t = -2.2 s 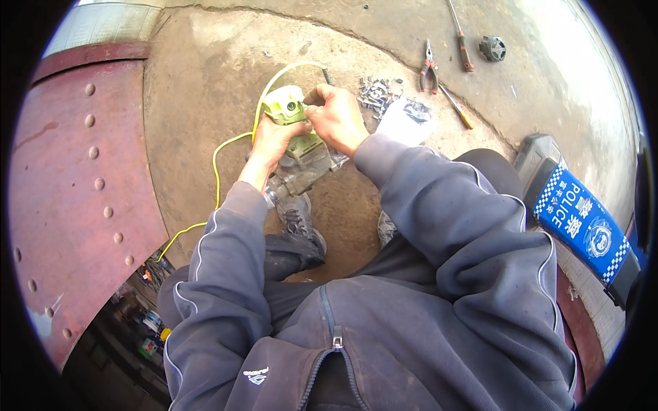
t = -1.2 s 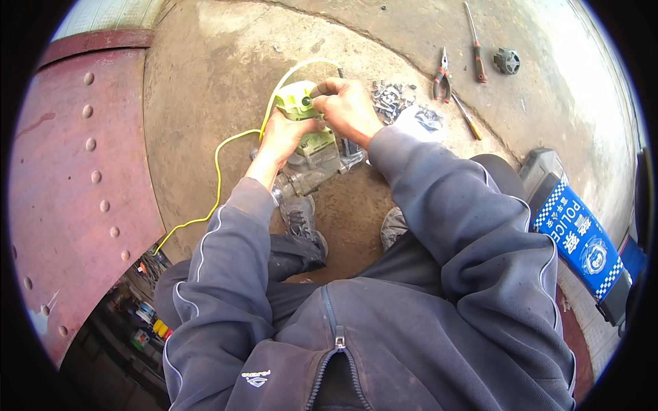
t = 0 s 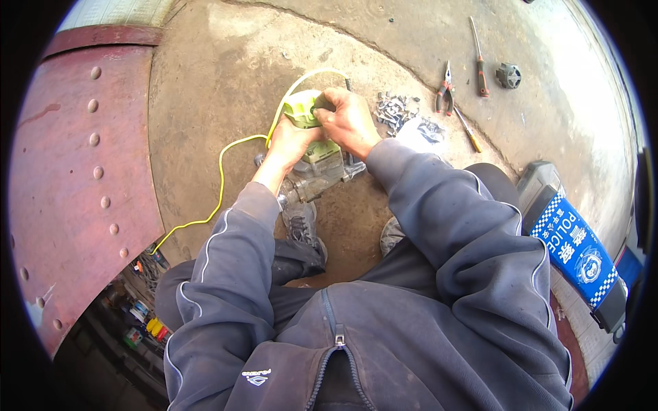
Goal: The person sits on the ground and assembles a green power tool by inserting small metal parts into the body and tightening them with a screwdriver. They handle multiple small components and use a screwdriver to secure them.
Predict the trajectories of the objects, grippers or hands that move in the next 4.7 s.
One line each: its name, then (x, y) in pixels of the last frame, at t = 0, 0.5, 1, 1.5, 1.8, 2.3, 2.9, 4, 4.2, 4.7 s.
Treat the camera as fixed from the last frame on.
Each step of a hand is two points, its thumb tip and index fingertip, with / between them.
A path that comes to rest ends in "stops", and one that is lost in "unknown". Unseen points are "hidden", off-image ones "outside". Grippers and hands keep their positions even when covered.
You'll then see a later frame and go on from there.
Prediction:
left hand: (327, 130)/(318, 104) (328, 129)/(318, 106) (328, 128)/(317, 105) (328, 128)/(314, 108) (328, 129)/(314, 108) (321, 128)/(300, 103) (320, 118)/(304, 106) (319, 121)/(300, 107) (316, 121)/(299, 108) (313, 126)/(302, 111)
right hand: (320, 113)/(319, 108) (323, 114)/(319, 108) (322, 113)/(323, 109) (319, 114)/(320, 110) (321, 116)/(319, 110) (325, 114)/(321, 110) (329, 119)/(319, 114) (332, 126)/(322, 120) (329, 124)/(322, 120) (322, 125)/(321, 118)

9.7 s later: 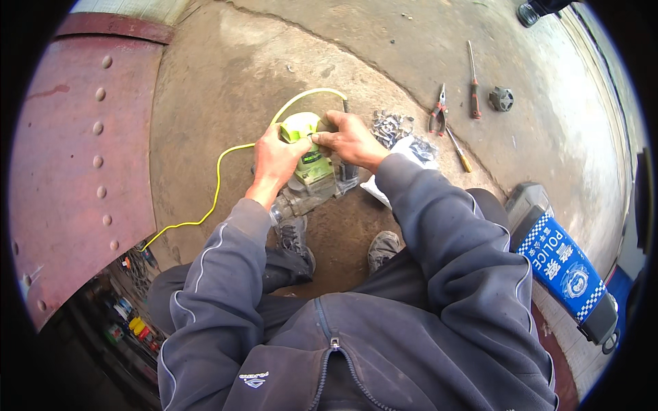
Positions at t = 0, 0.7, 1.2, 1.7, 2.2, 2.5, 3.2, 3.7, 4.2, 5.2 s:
white plastic bag of parts: (413, 155) (413, 155) (413, 155) (397, 173) (391, 184) (412, 186) (410, 184) (407, 173) stops
left hand: (303, 140)/(293, 127) (305, 138)/(297, 124) (302, 131)/(295, 123) (304, 122)/(299, 118) (303, 120)/(296, 118) (303, 120)/(296, 118) (302, 125)/(295, 119) (302, 148)/(289, 129) (304, 150)/(290, 132) (304, 139)/(292, 125)
right hand: (312, 137)/(317, 137) (322, 142)/(320, 136) (345, 135)/(346, 128) (428, 123)/(429, 121) (383, 155)/(385, 149) (396, 158)/(396, 156) (387, 166)/(383, 163) (406, 109)/(408, 107) (390, 144)/(384, 144) (396, 125)/(397, 114)

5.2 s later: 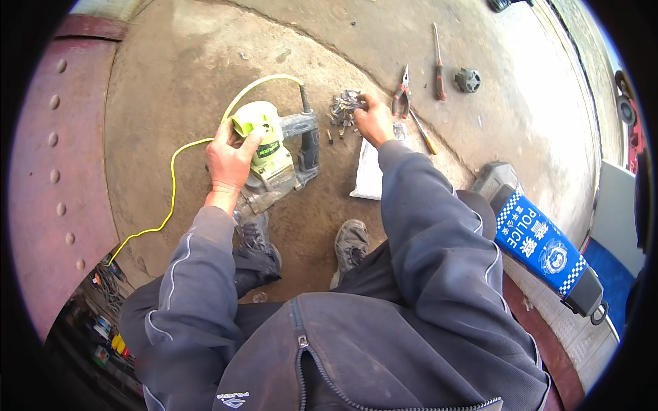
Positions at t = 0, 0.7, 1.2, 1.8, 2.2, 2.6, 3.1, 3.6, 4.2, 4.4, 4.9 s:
green power tool: (270, 161) (274, 159) (269, 134) (276, 132) (276, 137) (276, 137) (278, 136) (275, 134) stops
small black cap: (354, 24) (354, 24) (354, 24) (354, 24) (354, 24) (355, 21) hidden hidden hidden hidden (282, 92)
left hand: (259, 131)/(246, 116) (263, 138)/(248, 122) (266, 89)/(251, 96) (269, 89)/(258, 96) (270, 116)/(247, 98) (276, 123)/(244, 99) (273, 113)/(250, 96) (270, 91)/(251, 101) stops
right hand: (357, 111)/(358, 98) (355, 88)/(354, 81) (344, 164)/(343, 157) (361, 113)/(365, 109) (356, 31)/(362, 25) (356, 29)/(359, 27) (321, 49)/(323, 45) (292, 90)/(291, 86) (282, 92)/(283, 90) stops

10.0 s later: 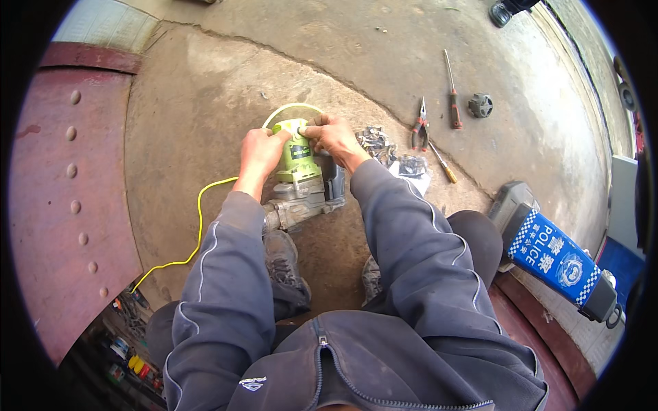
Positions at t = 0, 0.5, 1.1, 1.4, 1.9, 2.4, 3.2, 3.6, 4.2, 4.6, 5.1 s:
red and black screwdriver: (453, 92) (453, 92) (453, 92) (453, 92) (453, 92) (453, 92) (371, 107) (364, 139) stops
left hand: (286, 133)/(278, 144) (292, 135)/(274, 144) (289, 131)/(266, 139) (291, 130)/(271, 140) (291, 133)/(270, 142) (291, 134)/(273, 144) (297, 133)/(280, 141) (293, 132)/(274, 141) (294, 134)/(278, 140) stops
right hand: (300, 131)/(304, 129) (301, 132)/(304, 130) (298, 133)/(299, 132) (298, 132)/(300, 131) (366, 101)/(367, 99) (449, 117)/(456, 112) (409, 124)/(408, 111) (391, 151)/(392, 137) (393, 157)/(392, 142) (390, 145)/(390, 133) (387, 144)/(388, 134)

